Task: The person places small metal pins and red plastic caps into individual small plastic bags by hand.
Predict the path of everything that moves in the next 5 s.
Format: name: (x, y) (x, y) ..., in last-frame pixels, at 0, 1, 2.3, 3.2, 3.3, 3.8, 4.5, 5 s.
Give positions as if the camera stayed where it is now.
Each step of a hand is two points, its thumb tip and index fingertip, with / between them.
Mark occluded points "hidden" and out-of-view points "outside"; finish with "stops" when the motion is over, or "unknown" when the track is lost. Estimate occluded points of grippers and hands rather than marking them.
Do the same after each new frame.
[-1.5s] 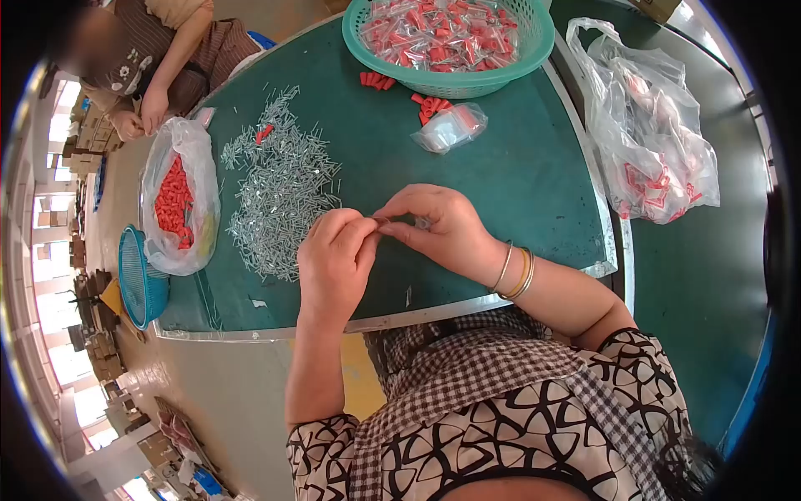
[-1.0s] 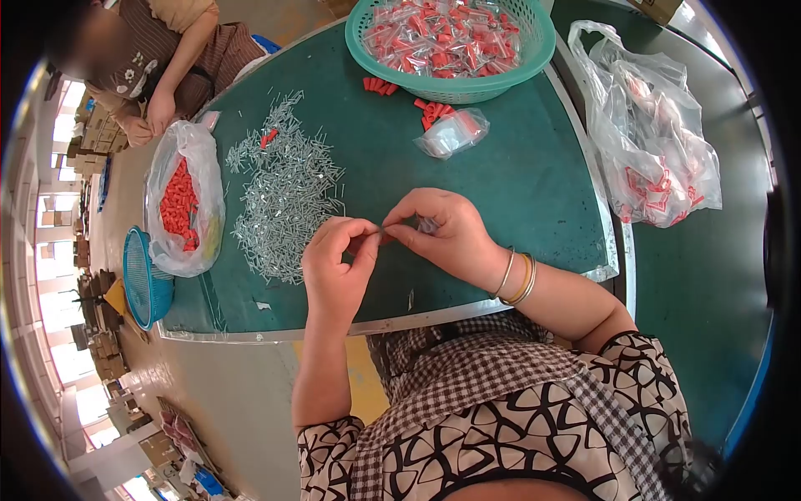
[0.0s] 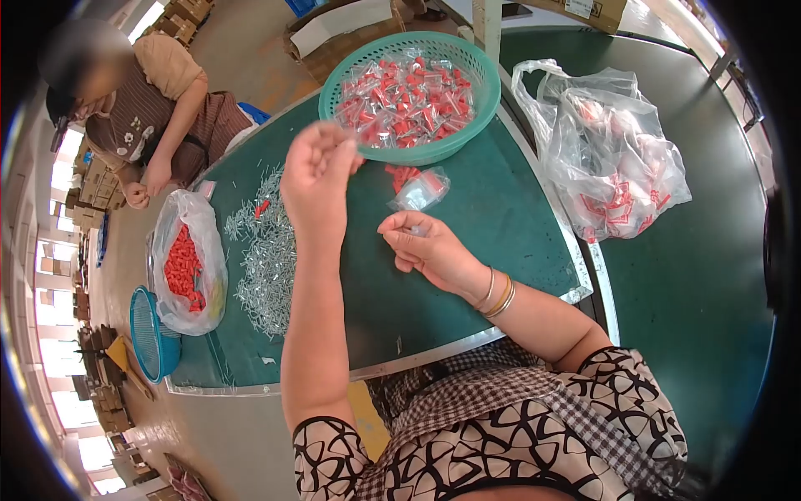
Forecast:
small clear zip bag: hidden (368, 260) (373, 283) stops
bunch of empty small zip bags: (418, 230) (405, 255) (403, 264) stops
left hand: (347, 146)/(343, 139) (345, 265)/(345, 264) (361, 279)/(362, 274) (355, 277)/(357, 271) (354, 277)/(356, 271) (356, 279)/(356, 271) stops
right hand: (391, 236)/(382, 232) (391, 246)/(374, 227) (371, 275)/(384, 277) (372, 269)/(370, 278) (371, 272)/(371, 277) (374, 269)/(373, 275) (374, 272)/(373, 275) (376, 275)/(375, 276)

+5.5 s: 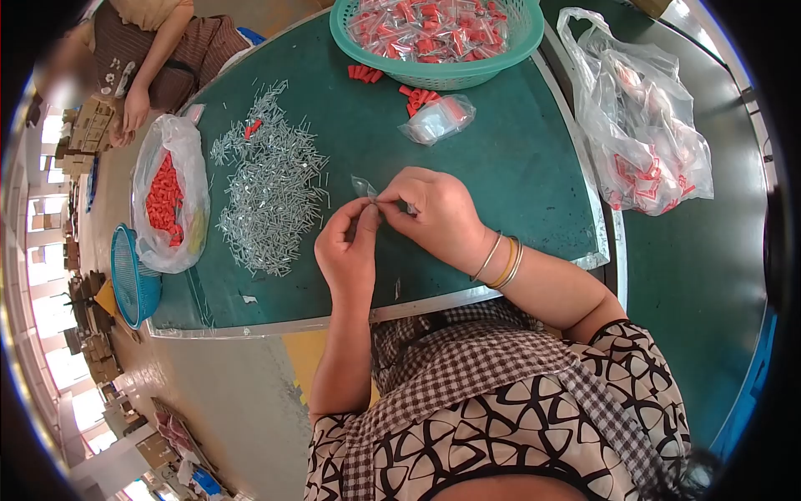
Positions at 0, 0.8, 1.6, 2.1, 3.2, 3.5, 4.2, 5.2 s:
small clear zip bag: (367, 192) (371, 195) (365, 205) (362, 235) (395, 269) (387, 265) (367, 253) (374, 243)
bunch of empty small zip bags: (411, 209) hidden hidden hidden (403, 209) (404, 205) (398, 224) (402, 226)
left hand: (369, 208)/(367, 203) (370, 208)/(374, 201) (359, 216)/(356, 213) (351, 232)/(354, 228) (381, 267)/(371, 244) (379, 266)/(370, 243) (346, 256)/(343, 246) (352, 246)/(351, 241)
right hand: (387, 208)/(387, 200) (390, 211)/(393, 204) (389, 215)/(384, 196) (382, 253)/(354, 215) (374, 221)/(374, 213) (375, 220)/(376, 210) (367, 245)/(365, 242) (374, 234)/(366, 228)

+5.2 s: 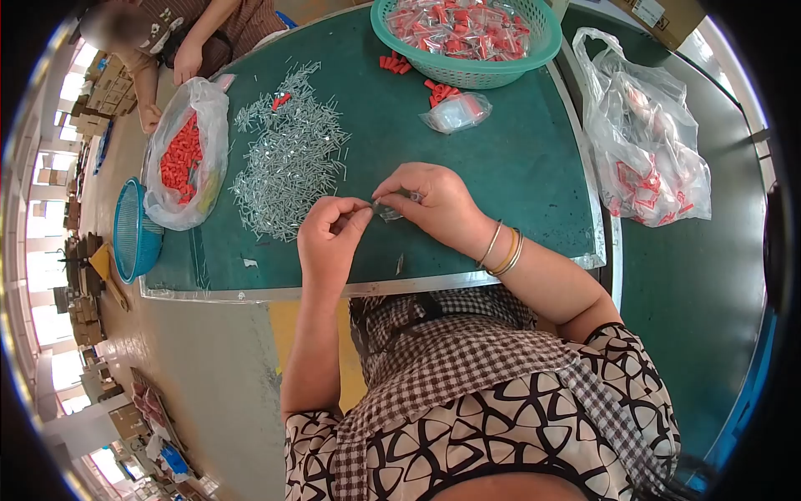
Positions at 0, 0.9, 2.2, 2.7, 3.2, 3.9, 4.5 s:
small clear zip bag: (386, 209) (382, 218) (374, 228) (372, 227) (368, 209) (377, 202) (373, 204)
right hand: (387, 201)/(381, 194) (386, 210)/(382, 196) (381, 216)/(377, 222) (379, 216)/(375, 221) (381, 205)/(383, 207) (388, 215)/(394, 206) (390, 215)/(396, 208)

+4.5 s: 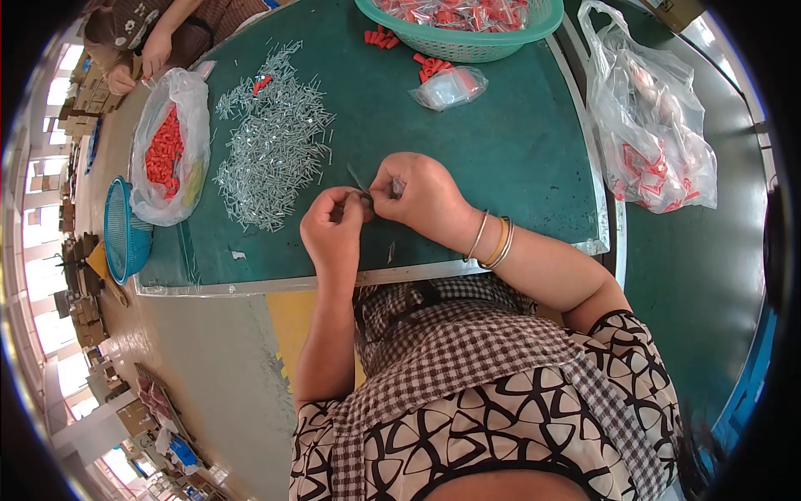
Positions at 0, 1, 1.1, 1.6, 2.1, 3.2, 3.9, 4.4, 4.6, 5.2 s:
small clear zip bag: (360, 190) (360, 214) (361, 215) (359, 213) (357, 191) (362, 211) (371, 208) (369, 191) (367, 196) (368, 203)
left hand: (356, 194)/(359, 192) (354, 198)/(356, 194) (355, 197)/(358, 192) (349, 197)/(354, 195) (341, 193)/(335, 185) (346, 207)/(348, 207) (366, 223)/(368, 207) (331, 158)/(323, 157) (326, 156)/(322, 154) (327, 134)/(319, 132)
right hand: (379, 201)/(385, 194) (366, 205)/(370, 205) (365, 207)/(372, 206) (367, 203)/(366, 207) (375, 198)/(380, 191) (374, 228)/(351, 196) (366, 230)/(360, 203) (364, 214)/(361, 189) (363, 221)/(361, 195) (364, 227)/(358, 198)

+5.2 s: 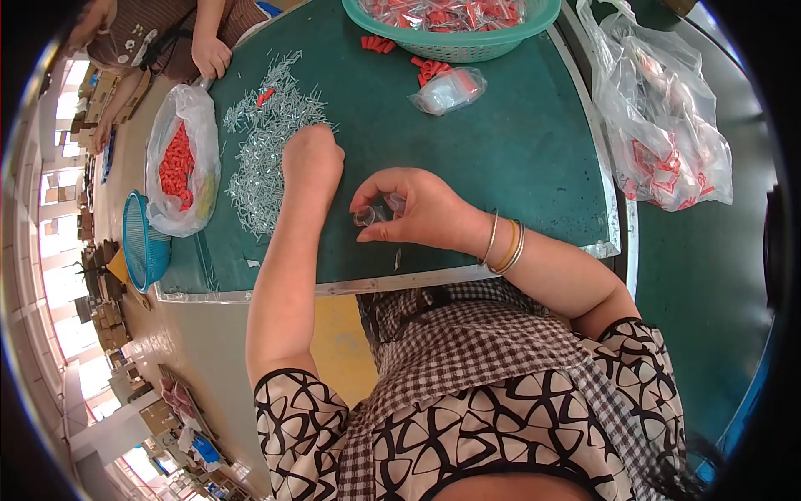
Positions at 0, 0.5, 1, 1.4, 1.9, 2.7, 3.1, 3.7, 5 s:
small clear zip bag: (368, 215) (373, 194) (373, 196) (368, 200) (371, 193) (378, 172) (377, 174) (372, 182) (368, 179)
bunch of empty small zip bags: (394, 203) (401, 186) (399, 189) (405, 189) (407, 184) (413, 166) (413, 168) (408, 176) (412, 182)
pinch of small metal pins: hidden (345, 188) (367, 196) (368, 203) (371, 196) hidden hidden hidden hidden
red plastic cap: hidden hidden hidden hidden (415, 72) (378, 170) (377, 170) (370, 182) hidden
left hand: (330, 144)/(322, 142) (334, 183)/(337, 176) (354, 194)/(351, 188) (365, 114)/(369, 104) (410, 70)/(413, 61) (336, 146)/(336, 129) (409, 85)/(412, 75) (409, 92)/(420, 78) (363, 190)/(360, 178)
right hand: (365, 239)/(358, 210) (367, 217)/(364, 187) (366, 221)/(364, 189) (367, 228)/(357, 195) (366, 220)/(360, 188) (370, 195)/(368, 165) (372, 200)/(369, 169) (370, 205)/(365, 177) (376, 193)/(370, 170)

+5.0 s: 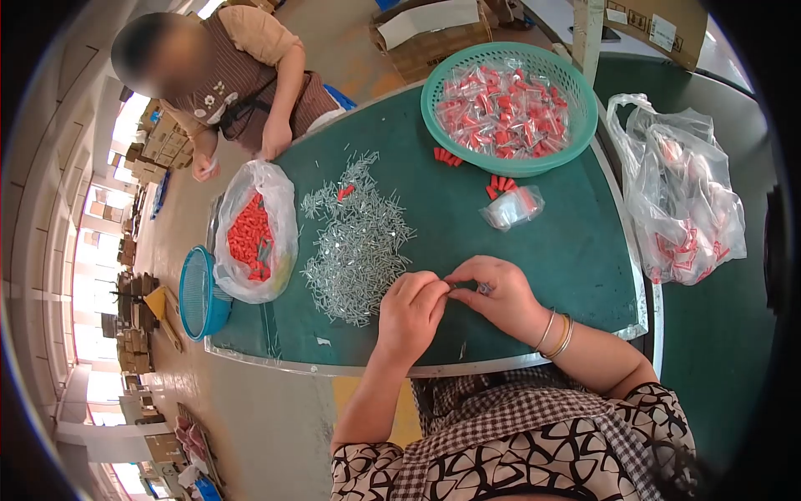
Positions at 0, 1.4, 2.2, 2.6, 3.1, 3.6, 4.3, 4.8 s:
small clear zip bag: (449, 286) (450, 269) hidden hidden hidden hidden hidden hidden
small clear zip bag: hidden hidden (480, 264) (453, 264) (444, 262) (449, 286) (456, 294) (446, 288)
bunch of empty small zip bags: (484, 289) (495, 261) (496, 263) (497, 262) (493, 267) (483, 278) stops
left hand: (443, 293)/(443, 285) (433, 258)/(430, 255) (465, 267)/(465, 260) (430, 266)/(430, 268) (461, 279)/(458, 271) (441, 278)/(440, 274) (449, 278)/(450, 275) (436, 277)/(438, 273)
right hand: (455, 297)/(452, 278) (467, 260)/(465, 264) (479, 261)/(459, 231) (483, 257)/(469, 238) (465, 260)/(457, 267) (454, 285)/(449, 276) (456, 277)/(464, 284) (454, 285)/(453, 288)

